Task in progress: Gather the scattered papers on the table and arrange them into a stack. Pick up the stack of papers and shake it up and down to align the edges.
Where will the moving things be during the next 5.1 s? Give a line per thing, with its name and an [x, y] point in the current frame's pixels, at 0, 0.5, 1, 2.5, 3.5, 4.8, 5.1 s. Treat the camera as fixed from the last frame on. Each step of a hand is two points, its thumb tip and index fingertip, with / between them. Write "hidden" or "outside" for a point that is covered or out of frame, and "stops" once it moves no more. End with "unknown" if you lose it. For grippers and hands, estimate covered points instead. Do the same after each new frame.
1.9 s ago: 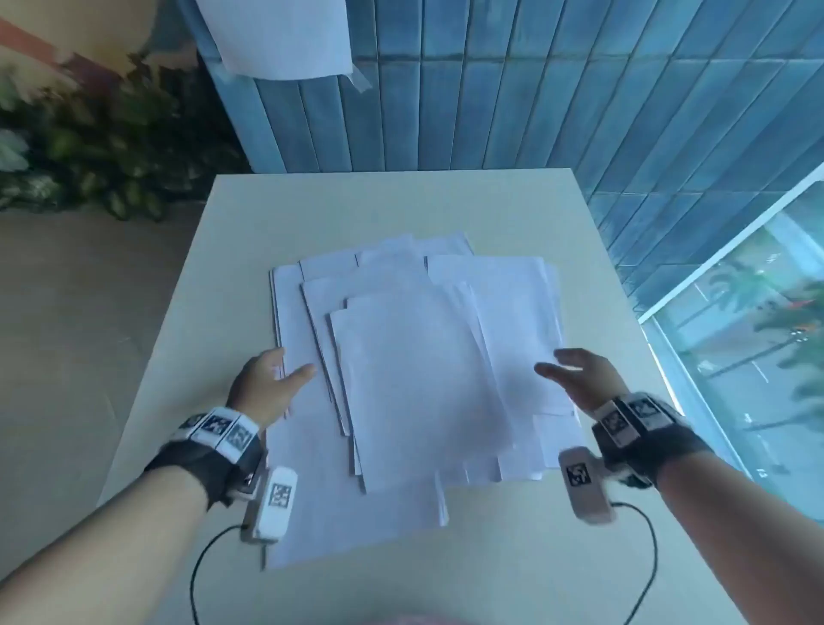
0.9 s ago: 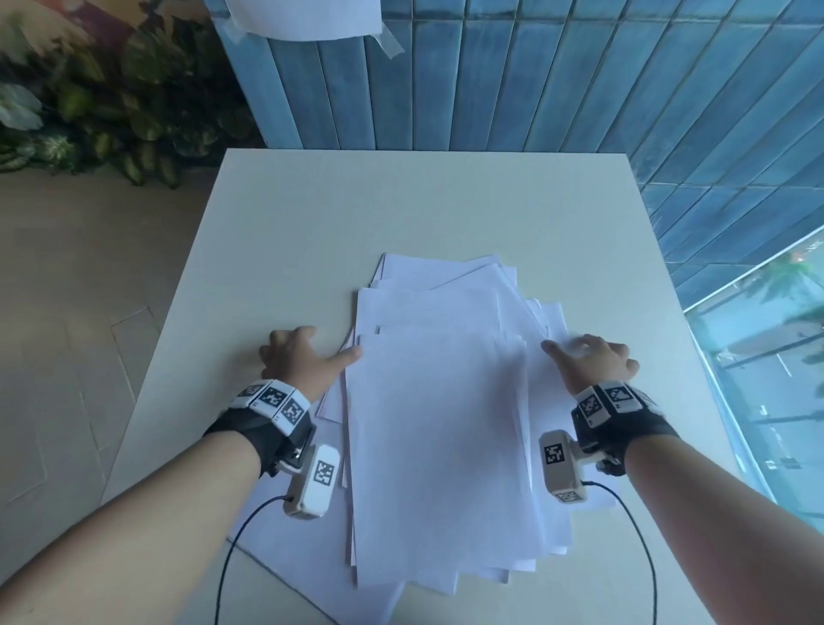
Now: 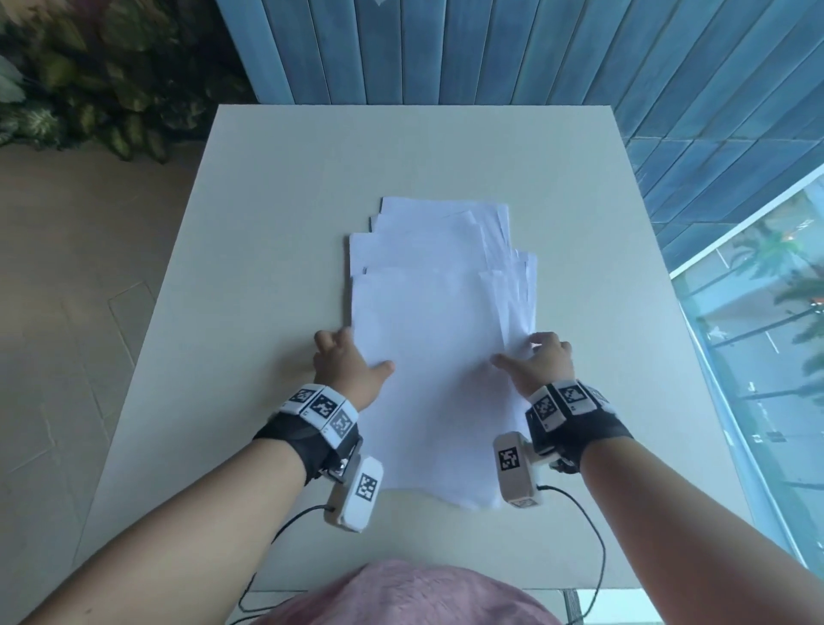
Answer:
stack of white papers: [440, 348] [448, 348] [447, 348] [451, 328] [447, 334] [419, 235] [418, 278]
left hand: [396, 362]/[351, 335] [404, 387]/[335, 364] [405, 361]/[341, 343] [425, 325]/[367, 302] [405, 320]/[389, 301] [351, 264]/[303, 213] [344, 259]/[299, 213]
right hand: [493, 358]/[531, 338] [503, 372]/[547, 363] [508, 361]/[550, 352] [488, 325]/[515, 325] [470, 333]/[483, 327] [471, 280]/[500, 244] [474, 273]/[522, 229]

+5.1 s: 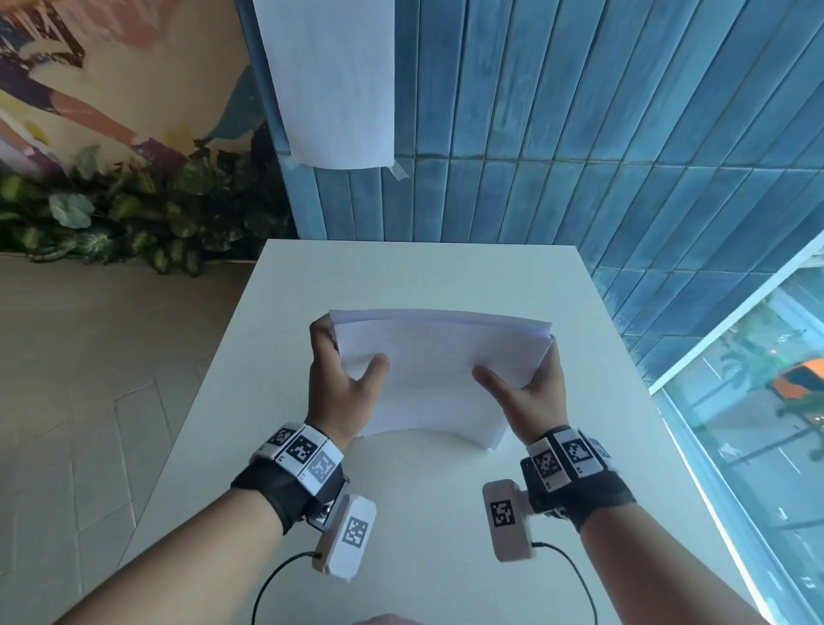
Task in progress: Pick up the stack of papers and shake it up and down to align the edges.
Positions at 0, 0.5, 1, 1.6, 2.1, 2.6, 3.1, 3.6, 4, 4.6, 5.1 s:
stack of white papers: [435, 374] [436, 356] [435, 360] [435, 363] [439, 364] [432, 349] [431, 375] [413, 392] [423, 386] [430, 366] [430, 372]
left hand: [380, 357]/[351, 323] [381, 349]/[369, 333] [381, 347]/[367, 330] [381, 377]/[367, 357] [381, 382]/[375, 367] [374, 349]/[376, 340] [392, 339]/[403, 336] [376, 360]/[387, 355] [341, 342]/[341, 340] [361, 356]/[337, 328] [366, 357]/[346, 328]
right hand: [479, 370]/[513, 338] [474, 360]/[486, 352] [478, 358]/[493, 340] [477, 385]/[487, 372] [478, 399]/[486, 398] [473, 395]/[507, 411] [464, 328]/[473, 315] [481, 366]/[489, 361] [496, 360]/[505, 359] [488, 360]/[521, 333] [489, 363]/[512, 337]

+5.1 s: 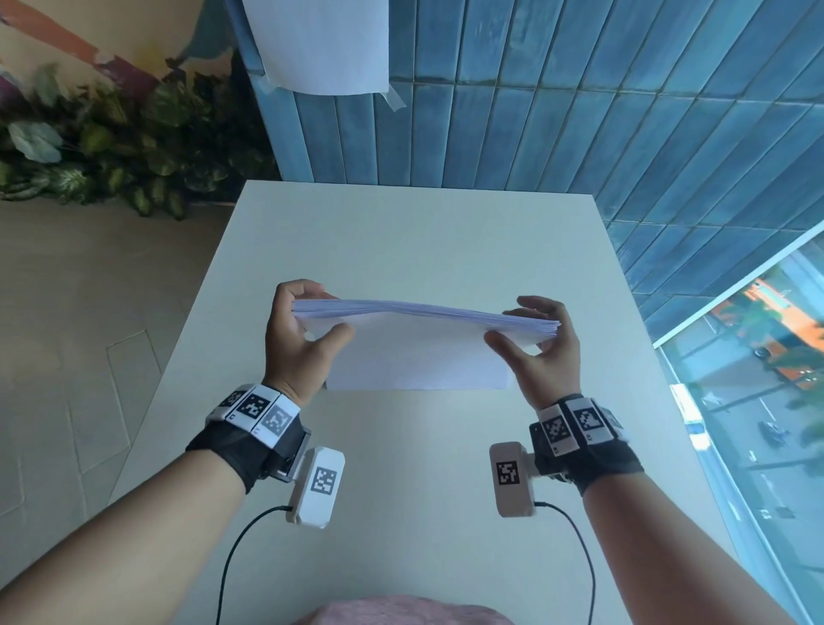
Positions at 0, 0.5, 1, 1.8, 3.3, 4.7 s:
stack of white papers: [422, 344] [422, 322] [420, 329] [422, 334] [433, 302] [432, 324]
left hand: [349, 326]/[324, 292] [345, 299]/[317, 286] [343, 321]/[324, 299] [342, 346]/[337, 333] [356, 265]/[347, 252] [351, 282]/[345, 245]
right hand: [490, 335]/[518, 306] [498, 313]/[517, 312] [491, 334]/[501, 330] [487, 351]/[502, 352] [504, 284]/[515, 272] [515, 278]/[515, 250]

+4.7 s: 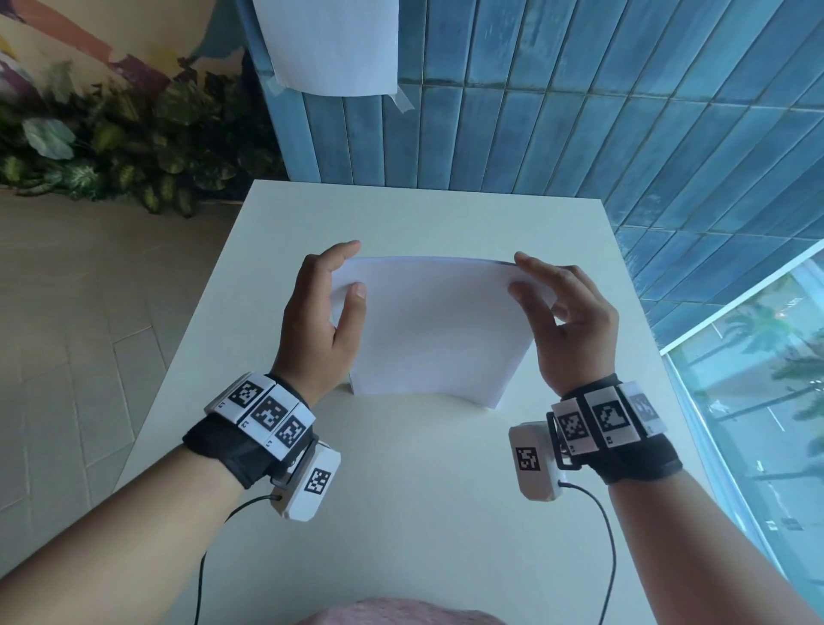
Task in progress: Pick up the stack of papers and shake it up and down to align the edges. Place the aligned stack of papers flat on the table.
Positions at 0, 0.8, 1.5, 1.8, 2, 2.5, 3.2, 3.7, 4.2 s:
stack of white papers: [435, 329] [435, 322] [430, 347] [427, 368] stops
left hand: [355, 285]/[350, 247] [364, 338]/[358, 332] [365, 368]/[352, 379] [368, 384]/[362, 388] [366, 382]/[356, 374] [364, 384]/[354, 385] [356, 360]/[363, 355] [373, 269]/[367, 304] [370, 295]/[364, 335]
right hand: [520, 285]/[521, 255] [494, 348]/[503, 334] [485, 391]/[492, 394] [482, 406]/[486, 405] [479, 403]/[489, 395] [485, 393]/[496, 387] [492, 362]/[497, 358] [477, 298]/[484, 302] [477, 324]/[488, 327]

